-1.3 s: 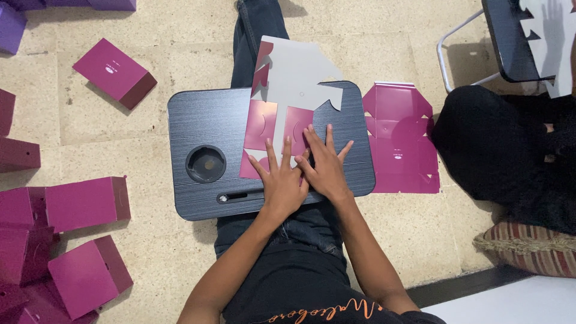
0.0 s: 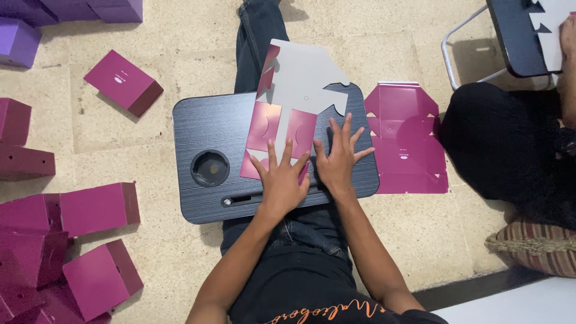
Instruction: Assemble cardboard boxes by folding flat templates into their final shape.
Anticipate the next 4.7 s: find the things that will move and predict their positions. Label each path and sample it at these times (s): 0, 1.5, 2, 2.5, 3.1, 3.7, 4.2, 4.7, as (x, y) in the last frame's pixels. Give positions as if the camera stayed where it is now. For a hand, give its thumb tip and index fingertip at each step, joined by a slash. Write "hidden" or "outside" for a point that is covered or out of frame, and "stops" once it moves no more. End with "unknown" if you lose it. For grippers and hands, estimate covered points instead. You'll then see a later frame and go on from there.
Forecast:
magenta and white cardboard box template: (290, 110) (299, 124) (288, 129) (282, 131) (281, 129) (279, 131) (279, 131) (278, 135)
left hand: (307, 176)/(308, 155) (282, 194)/(290, 173) (286, 183)/(279, 159) (323, 176)/(317, 139) (325, 176)/(305, 143) (324, 173)/(307, 146) (316, 173)/(306, 148) (307, 177)/(304, 153)
right hand: (313, 138)/(331, 119) (319, 159)/(333, 119) (296, 155)/(299, 138) (302, 152)/(300, 140) (310, 146)/(306, 140) (311, 146)/(308, 138) (315, 146)/(313, 139) (319, 141)/(319, 134)

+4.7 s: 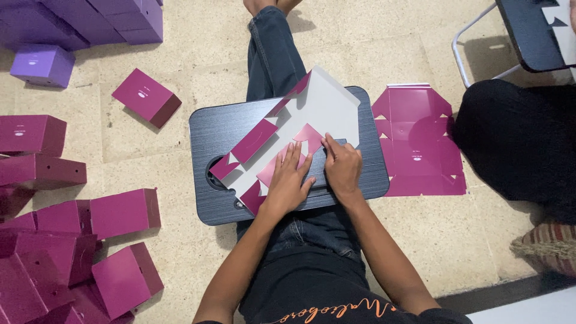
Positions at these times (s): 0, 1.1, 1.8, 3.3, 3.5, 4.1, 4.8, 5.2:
left hand: (315, 179)/(312, 156) (319, 181)/(307, 159) (321, 171)/(313, 154) (320, 155)/(322, 143) stops
right hand: (326, 143)/(326, 137) (327, 144)/(327, 140) (346, 144)/(340, 141) (328, 153)/(328, 141) (325, 156)/(328, 141) (343, 146)/(330, 140) (348, 145)/(332, 138) (335, 143)/(334, 134)

